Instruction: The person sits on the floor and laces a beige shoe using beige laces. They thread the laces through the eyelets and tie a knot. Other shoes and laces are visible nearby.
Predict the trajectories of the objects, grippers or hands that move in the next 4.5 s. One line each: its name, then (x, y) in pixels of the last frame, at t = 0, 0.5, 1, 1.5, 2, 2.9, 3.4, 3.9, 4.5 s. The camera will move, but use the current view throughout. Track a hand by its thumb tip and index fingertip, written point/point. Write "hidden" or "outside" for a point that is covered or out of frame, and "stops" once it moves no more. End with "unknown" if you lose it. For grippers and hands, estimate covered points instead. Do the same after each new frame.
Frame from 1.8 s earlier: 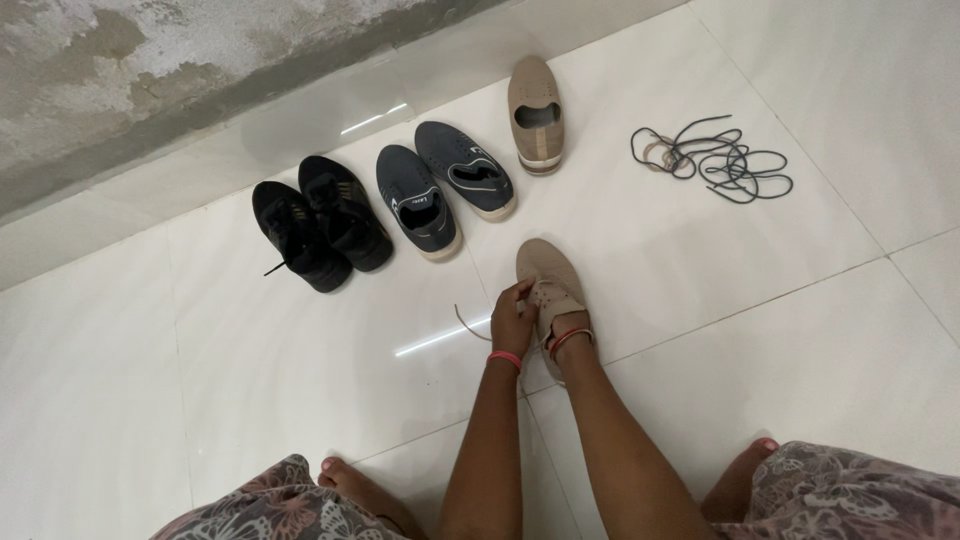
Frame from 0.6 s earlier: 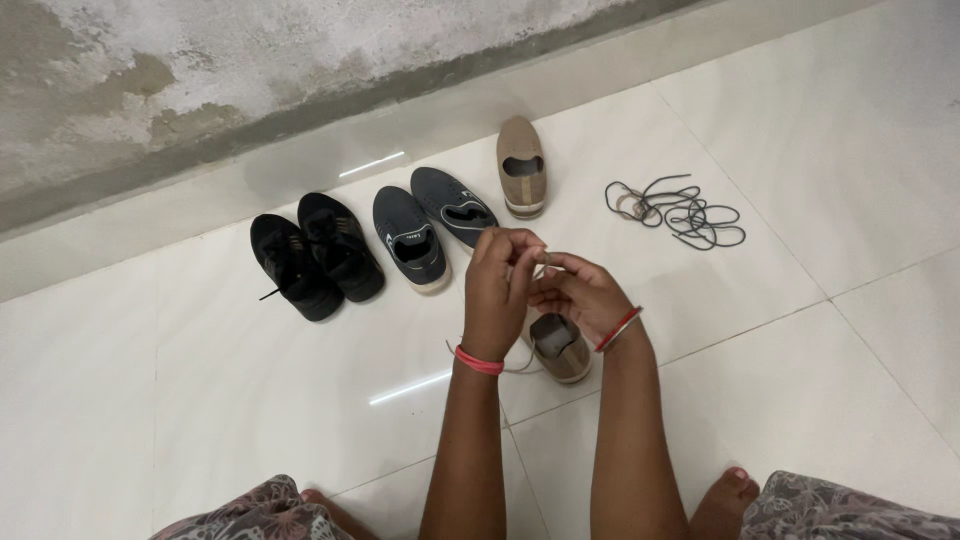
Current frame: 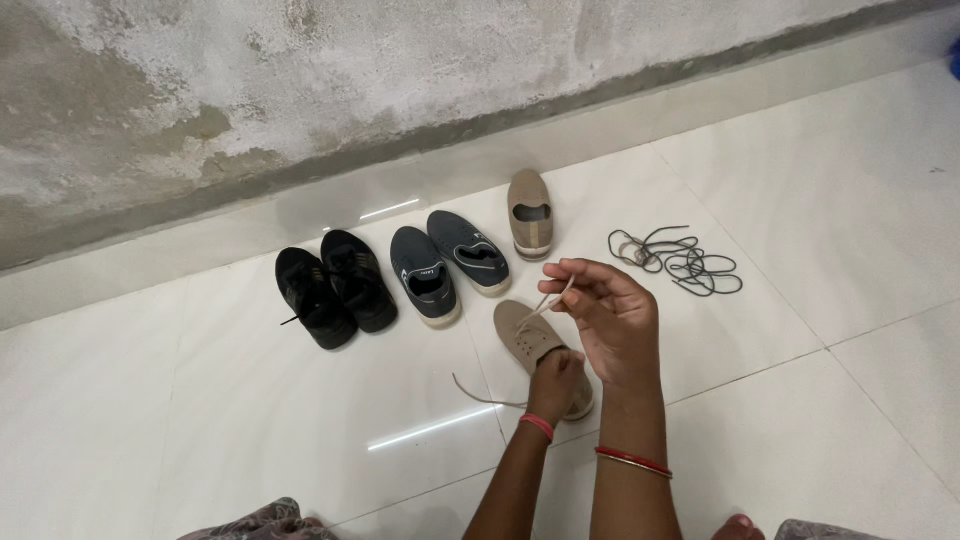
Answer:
beige shoe: (540, 357) (522, 381) (518, 379) (519, 381) (519, 383) (521, 385) (523, 366) (519, 366) (512, 360)
beige shoelace: (546, 305) (567, 305) (530, 344) (531, 346) (530, 349) (537, 354) (533, 344) (520, 318) (522, 312)
left hand: (578, 355)/(577, 359) (507, 384)/(505, 388) (519, 387)/(522, 377) (517, 389)/(524, 381) (520, 388)/(527, 384) (530, 369)/(535, 371) (532, 360)/(525, 370) (523, 316)/(526, 311) (522, 310)/(525, 308)
right hand: (569, 293)/(568, 264) (611, 281)/(629, 250) (556, 345)/(557, 323) (549, 360)/(551, 342) (545, 360)/(547, 345) (553, 370)/(561, 350) (535, 391)/(554, 342) (540, 346)/(540, 316) (532, 305)/(528, 291)

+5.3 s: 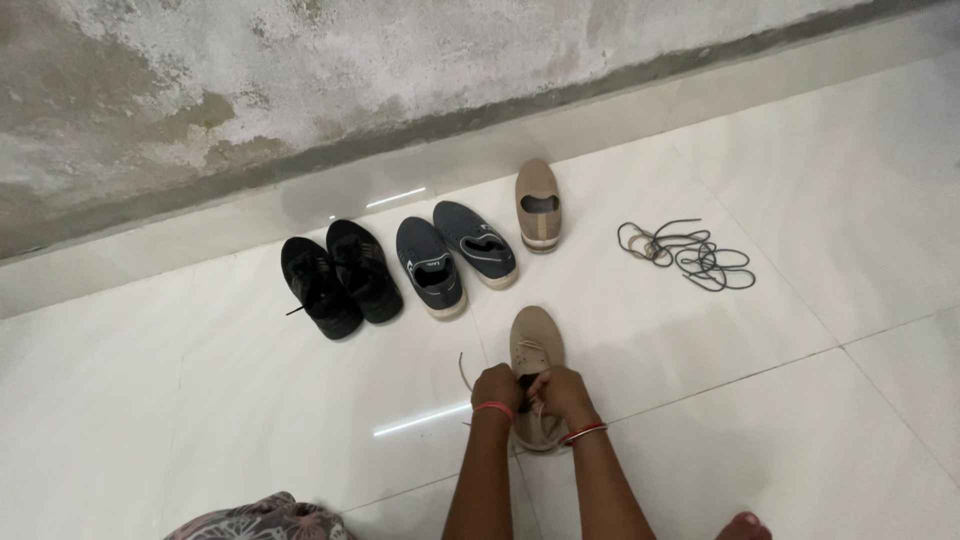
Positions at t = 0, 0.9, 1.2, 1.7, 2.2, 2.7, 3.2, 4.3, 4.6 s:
beige shoe: (538, 375) (547, 376) (542, 373) (542, 370) (562, 376) stops
beige shoelace: (530, 354) (535, 360) (530, 355) (529, 350) (550, 353) (547, 352) (542, 356) (543, 318) (548, 319)
left hand: (514, 384)/(508, 385) (534, 394)/(526, 392) (534, 379)/(522, 357) (535, 373)/(531, 364) (553, 379)/(552, 372) (542, 374)/(539, 350) (534, 359)/(534, 354) (538, 292)/(542, 292) (502, 294)/(511, 301)
right hand: (537, 405)/(534, 397) (543, 379)/(546, 367) (537, 376)/(535, 362) (532, 384)/(529, 381) (557, 357)/(549, 355) (552, 356)/(549, 349) (549, 357)/(547, 348) (555, 319)/(537, 305) (567, 305)/(550, 290)

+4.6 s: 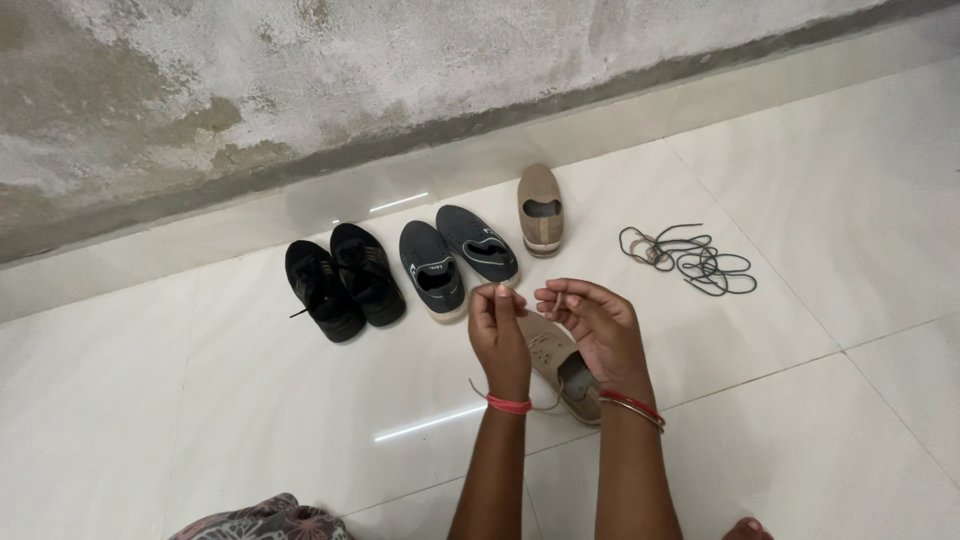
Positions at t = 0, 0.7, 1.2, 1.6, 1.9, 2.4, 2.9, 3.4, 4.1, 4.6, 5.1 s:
beige shoe: (561, 366) (520, 370) (518, 365) (519, 370) (521, 371) (522, 371) (522, 374) (532, 370) (524, 360) (528, 369) (550, 371)
beige shoelace: (552, 312) (544, 315) (529, 348) (526, 349) (529, 350) (530, 349) (527, 352) (547, 318) (530, 330) (523, 347) (547, 350)
left hand: (506, 287)/(515, 295) (520, 380)/(518, 379) (519, 381)/(519, 363) (519, 382)/(523, 373) (523, 385)/(529, 376) (523, 385)/(529, 378) (527, 377)/(523, 376) (548, 314)/(548, 322) (506, 350)/(500, 340) (521, 368)/(504, 356) (551, 375)/(544, 374)
right hand: (571, 297)/(553, 283) (594, 299)/(596, 284) (563, 350)/(560, 341) (549, 351)/(549, 345) (550, 348)/(550, 344) (547, 352)/(546, 348) (543, 365)/(544, 350) (554, 340)/(558, 310) (543, 328)/(536, 330) (531, 374)/(530, 375) (563, 370)/(558, 370)

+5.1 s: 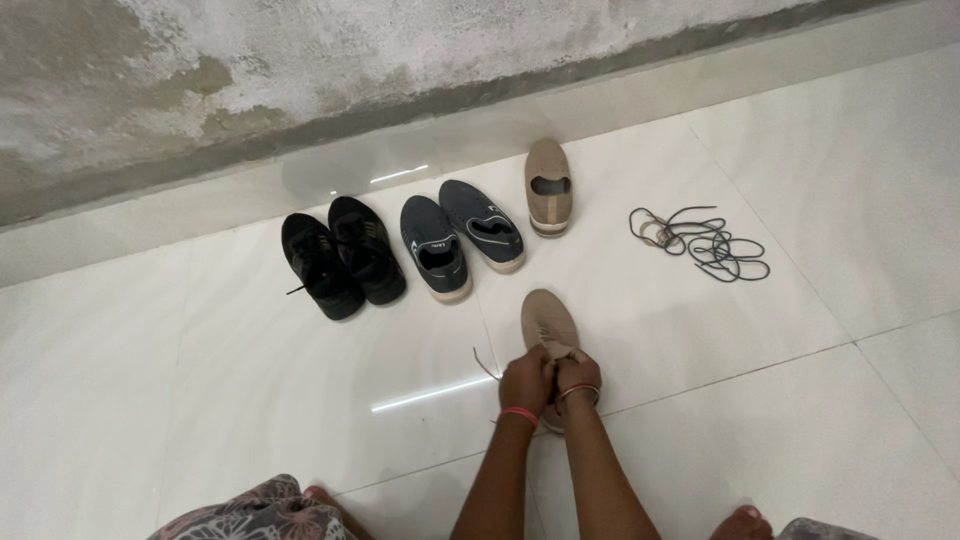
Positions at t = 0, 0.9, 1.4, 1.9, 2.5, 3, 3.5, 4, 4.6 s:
beige shoe: (552, 357) (551, 350) (557, 350) (555, 354) (553, 351) (560, 355) (560, 355) (532, 352) (535, 352)
beige shoelace: (549, 334) (545, 329) (547, 335) (545, 336) (541, 333) (544, 319) (555, 310) (547, 318) (543, 333)
left hand: (553, 362)/(545, 359) (539, 347)/(532, 348) (546, 358)/(542, 356) (532, 350)/(537, 337) (531, 344)/(534, 340) (523, 285)/(522, 285) (544, 304)/(549, 316) (537, 370)/(522, 366) (535, 356)/(530, 356)
right hand: (564, 356)/(559, 355) (546, 350)/(540, 344) (549, 357)/(542, 360) (548, 364)/(542, 359) (546, 363)/(542, 363) (574, 329)/(565, 329) (582, 295)/(567, 286) (594, 301)/(590, 293) (571, 343)/(570, 335)

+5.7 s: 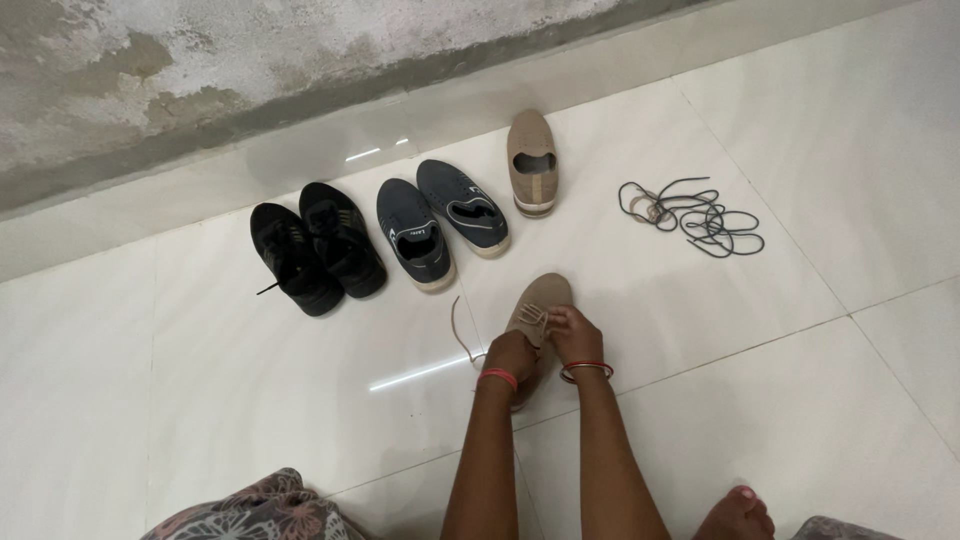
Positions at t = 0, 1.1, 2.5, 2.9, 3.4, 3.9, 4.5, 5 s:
beige shoe: (534, 337) (531, 332) (555, 334) (555, 336) (554, 338) (552, 335) (547, 345) (539, 340)
beige shoelace: (533, 315) (534, 308) (553, 317) (546, 320) (547, 320) (547, 320) (546, 299) (537, 323)
left hand: (536, 350)/(527, 352) (523, 304)/(522, 303) (553, 341)/(550, 313) (555, 343)/(558, 321) (552, 342)/(559, 324) (552, 320)/(548, 318) (556, 294)/(554, 289) (549, 363)/(533, 350)
right hand: (553, 329)/(550, 310) (545, 314)/(543, 310) (564, 327)/(560, 322) (563, 334)/(556, 329) (558, 339)/(550, 334) (554, 333)/(548, 331) (556, 301)/(549, 303) (574, 300)/(565, 308)

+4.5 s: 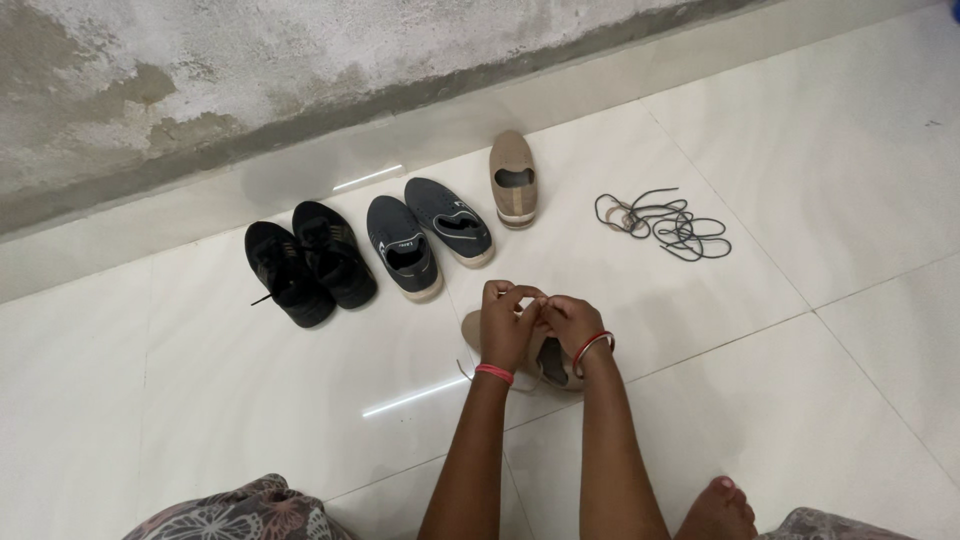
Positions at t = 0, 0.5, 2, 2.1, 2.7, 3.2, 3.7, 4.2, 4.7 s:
beige shoelace: (533, 307) (526, 333) (536, 326) (534, 321) (534, 326) (534, 332) (543, 339) (533, 338) (523, 337)
left hand: (542, 301)/(539, 297) (538, 371)/(523, 359) (524, 303)/(514, 315) (526, 301)/(514, 317) (523, 310)/(512, 295) (511, 356)/(505, 346) (530, 364)/(521, 363) (534, 373)/(515, 338) (528, 376)/(509, 334)
right hand: (543, 310)/(536, 312) (560, 309)/(552, 317) (543, 304)/(536, 286) (531, 305)/(529, 300) (529, 310)/(527, 305) (528, 379)/(523, 380) (540, 349)/(539, 342) (536, 356)/(533, 346) (528, 357)/(524, 351)

